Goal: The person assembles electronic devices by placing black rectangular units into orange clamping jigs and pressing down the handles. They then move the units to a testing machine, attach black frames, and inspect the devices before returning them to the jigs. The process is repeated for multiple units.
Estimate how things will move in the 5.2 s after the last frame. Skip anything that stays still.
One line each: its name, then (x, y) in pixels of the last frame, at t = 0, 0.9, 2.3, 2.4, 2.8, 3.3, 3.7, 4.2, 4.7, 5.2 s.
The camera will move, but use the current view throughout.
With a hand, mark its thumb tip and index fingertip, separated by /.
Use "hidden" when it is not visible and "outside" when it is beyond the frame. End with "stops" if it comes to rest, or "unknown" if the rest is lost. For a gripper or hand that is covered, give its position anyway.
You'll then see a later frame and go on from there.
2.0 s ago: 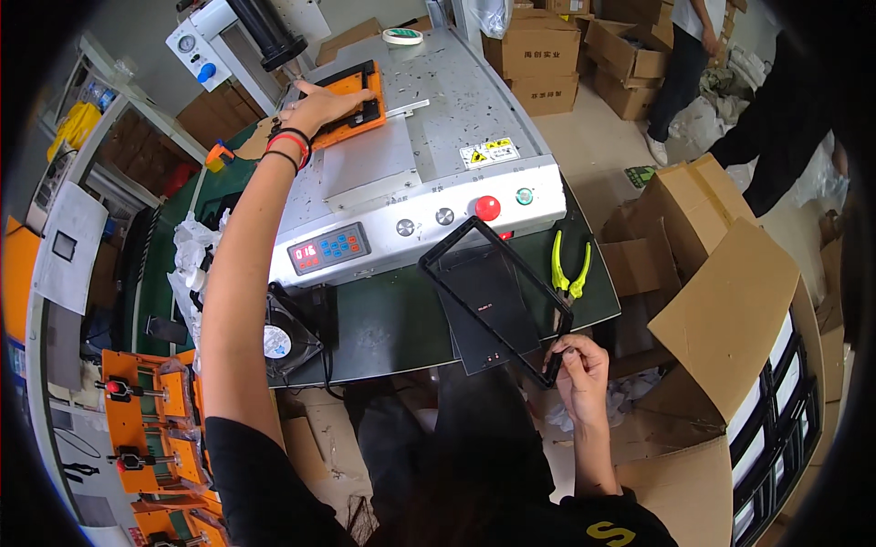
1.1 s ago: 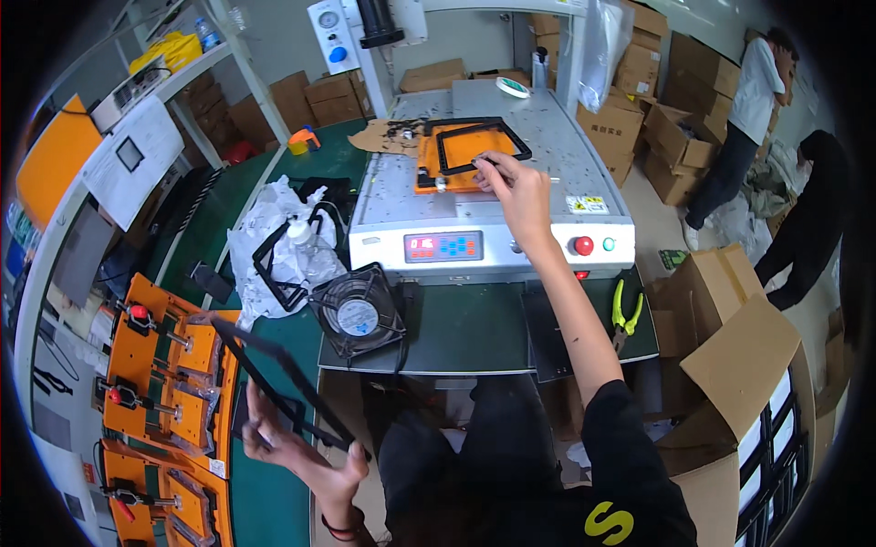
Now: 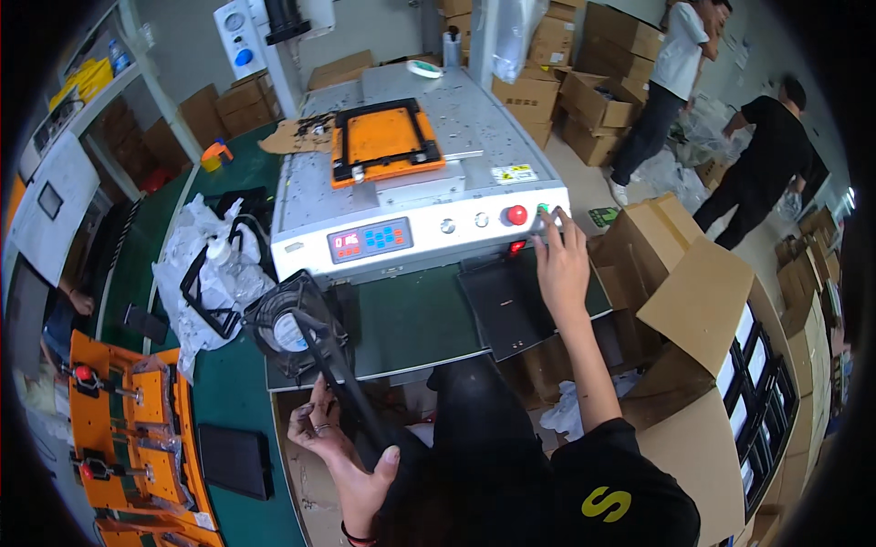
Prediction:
black plastic frame: (342, 383) (446, 437) (373, 400) (376, 398) (376, 399) (379, 400) (404, 394) (335, 409) (212, 510) outside
black back panel: (506, 301) (506, 301) (384, 395) (382, 395) (380, 398) (380, 400) (405, 393) (336, 408) (214, 509) outside
left hand: (395, 442)/(299, 396) (421, 443)/(476, 460) (356, 437)/(396, 357) (359, 430)/(400, 353) (362, 416)/(405, 349) (367, 406)/(409, 353) (371, 402)/(378, 379) (342, 435)/(316, 414) (250, 528)/(236, 518) unknown
right hand: (539, 238)/(546, 211) (494, 416)/(387, 386) (425, 459)/(412, 400) (422, 460)/(410, 401) (422, 461)/(406, 404) (420, 448)/(408, 391) (440, 388)/(436, 342) (376, 406)/(360, 357) (295, 532)/(254, 522) outside

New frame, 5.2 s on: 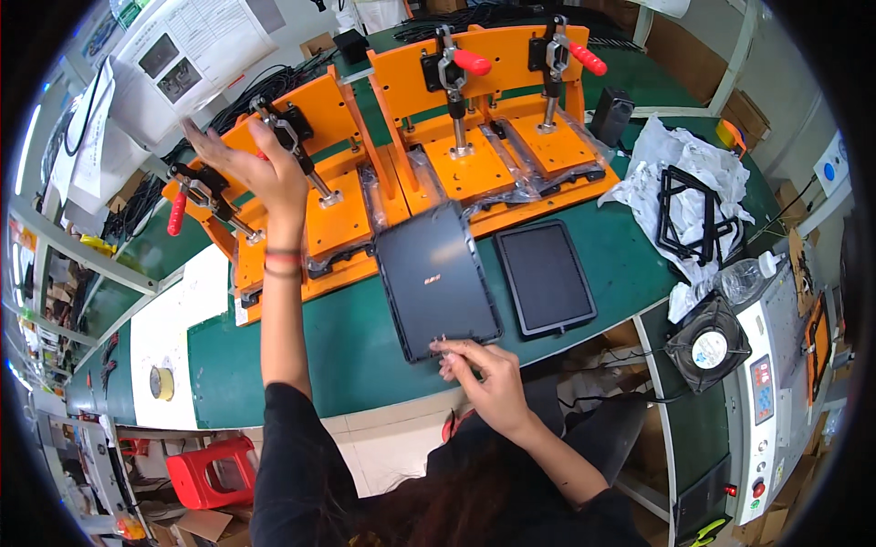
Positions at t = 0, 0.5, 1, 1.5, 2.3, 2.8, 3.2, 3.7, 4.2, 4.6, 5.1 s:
black plastic frame: (435, 282) (375, 289) (442, 316) (445, 314) (445, 314) (445, 314) (445, 314) (442, 317) (429, 336) (412, 319) (356, 245)
black back panel: (435, 282) (375, 289) (442, 316) (445, 314) (445, 314) (445, 314) (445, 314) (442, 317) (429, 336) (412, 319) (356, 245)
black framed tablet shell: hidden hidden (350, 240) (340, 244) (353, 244) (440, 312) (548, 275) stops
red-handled toggle clamp: (263, 148) (271, 59) (265, 63) stops
left hand: (265, 124)/(192, 123) (296, 17)/(290, 24) (327, 277)/(330, 262) (309, 256)/(302, 246) (251, 196)/(282, 191) (280, 186)/(315, 180) (276, 200)/(302, 183) stops
right hand: (453, 356)/(441, 343) (396, 343)/(386, 338) (459, 380)/(450, 366) (364, 266)/(356, 245) (372, 280)/(366, 269) (485, 384)/(471, 360) (562, 335)/(564, 319) (462, 392)/(460, 362) (459, 400)/(454, 384) (439, 377)/(432, 359) (352, 263)/(354, 257)

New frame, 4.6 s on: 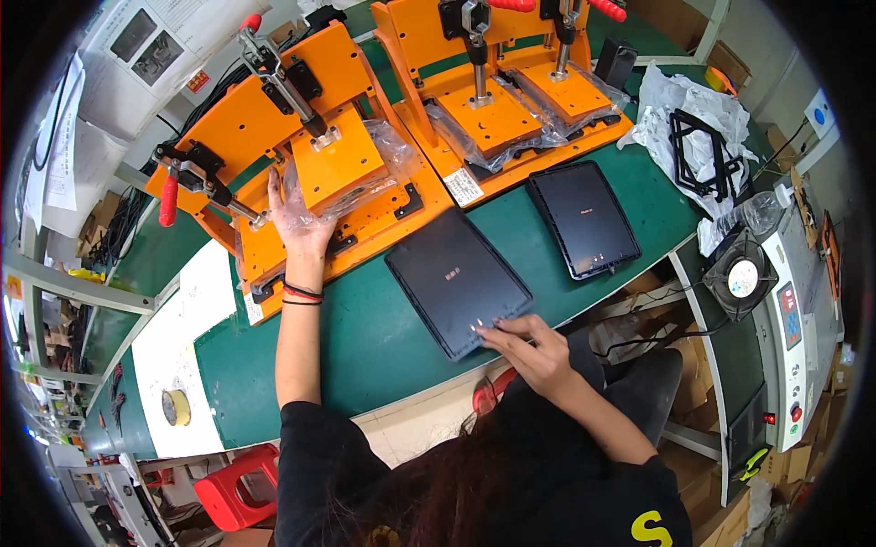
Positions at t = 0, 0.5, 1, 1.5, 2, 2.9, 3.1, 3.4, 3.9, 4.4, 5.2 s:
black plastic frame: (457, 283) (370, 216) (370, 215) (365, 218) (365, 210) hidden hidden hidden hidden hidden hidden
black back panel: (457, 283) (370, 216) (370, 215) (365, 218) (365, 210) hidden hidden hidden hidden hidden hidden
left hand: (273, 173)/(302, 150) (273, 173)/(303, 151) (273, 174)/(299, 152) (273, 175)/(299, 154) (268, 164)/(293, 147) outside (309, 43)/(320, 51) (440, 86)/(460, 65) (734, 425)/(750, 422) (741, 412)/(755, 403) (759, 309)/(762, 352)
right hand: (492, 342)/(485, 323) (370, 235)/(372, 228) (370, 228)/(361, 216) (374, 238)/(366, 223) (406, 130)/(406, 142) (490, 159)/(485, 136) (505, 199)/(501, 176) (606, 297)/(587, 282) (693, 534)/(704, 517) outside (717, 459)/(715, 459)

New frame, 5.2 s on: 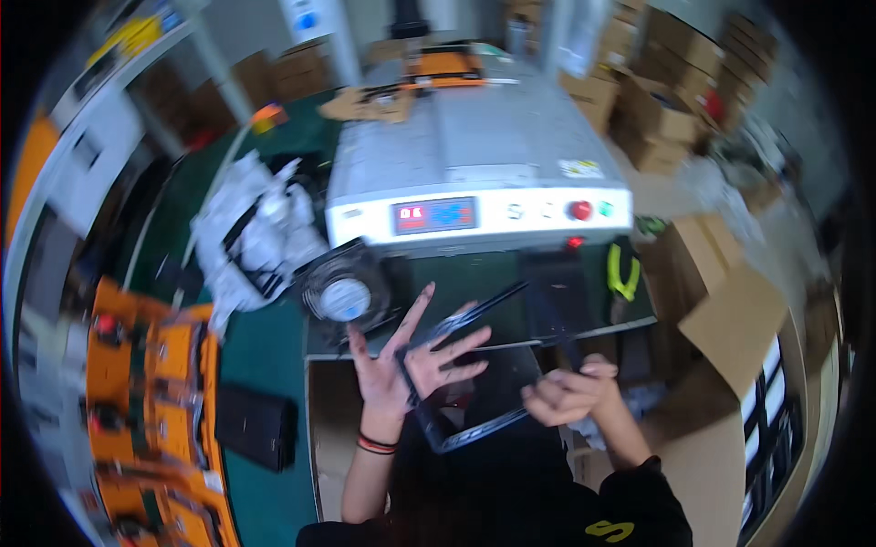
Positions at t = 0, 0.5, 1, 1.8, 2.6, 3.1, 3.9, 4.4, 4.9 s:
black plastic frame: (445, 64) (445, 64) (445, 64) (445, 64) (445, 64) (445, 64) (445, 64) (445, 64) (435, 84)
black plastic frame: (490, 366) (351, 377) (396, 358) (361, 390) (350, 425) (467, 346) (519, 269) (569, 265) (656, 289)
left hand: (354, 325)/(443, 289) (327, 416)/(327, 374) (395, 413)/(371, 362) unknown
right hand: (544, 386)/(533, 400) (439, 440)/(417, 417) (474, 403)/(465, 393) (445, 433)/(436, 416) (433, 438)/(412, 437) (524, 410)/(522, 395) (569, 341)/(561, 323) (601, 340)/(591, 326) (658, 359)/(658, 347)

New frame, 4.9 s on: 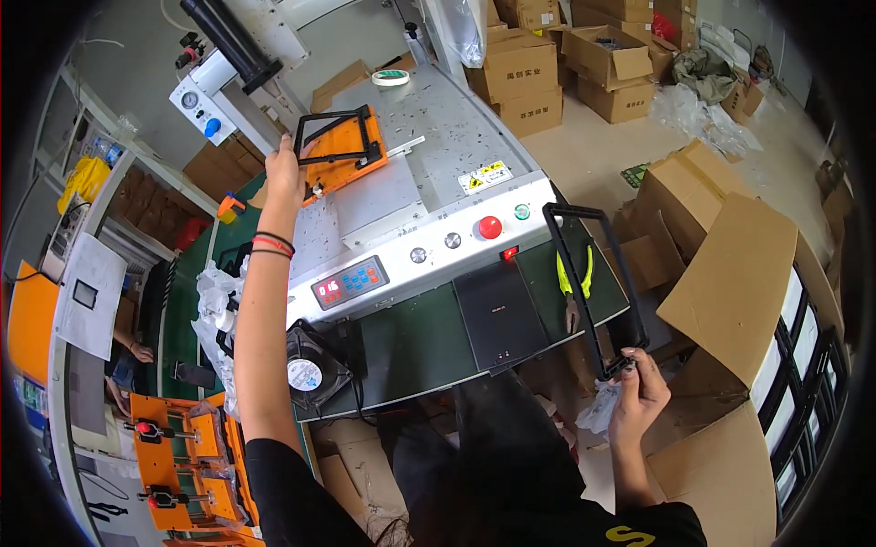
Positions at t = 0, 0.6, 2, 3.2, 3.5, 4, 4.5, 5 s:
black plastic frame: (335, 139) (227, 317) (388, 429) (380, 465) (372, 442) (378, 439) stops
black plastic frame: (595, 290) (369, 149) (346, 151) stops
black back panel: (500, 315) (500, 315) (500, 315) (506, 316) (495, 334) (382, 436) stops
left hand: (285, 135)/(301, 141) (200, 368)/(212, 331) (342, 458)/(366, 421) (349, 472)/(395, 416) (333, 453)/(371, 389) (330, 474)/(368, 389) unknown
right hand: (625, 363)/(622, 349) (380, 204)/(378, 188) (422, 394)/(342, 317) (508, 371)/(529, 319) (510, 399)/(539, 316) (431, 504)/(441, 422) (425, 499)/(440, 431) (424, 497)/(437, 440)

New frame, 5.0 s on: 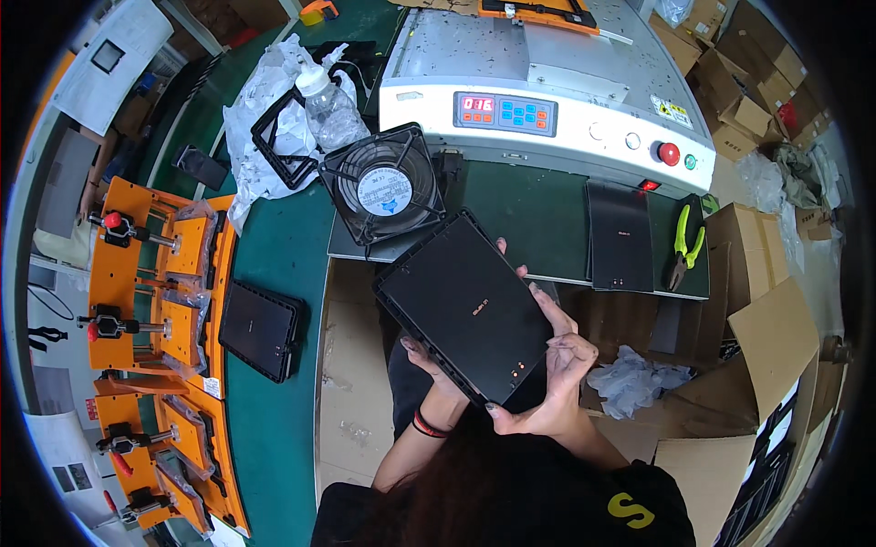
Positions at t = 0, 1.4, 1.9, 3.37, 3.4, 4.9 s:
black plastic frame: (463, 312) (333, 365) (279, 514) (229, 498) stops
black back panel: (465, 309) (332, 365) (277, 516) (227, 500) stops
left hand: (384, 344)/(466, 244) (358, 414)/(330, 397) (258, 534)/(249, 516) (202, 525)/(203, 515) (202, 525)/(203, 515) (190, 522)/(194, 502)
right hand: (482, 403)/(551, 338) (366, 381)/(340, 314) (312, 511)/(261, 477) (235, 513)/(229, 507) (235, 512)/(229, 506) (227, 504)/(235, 506)

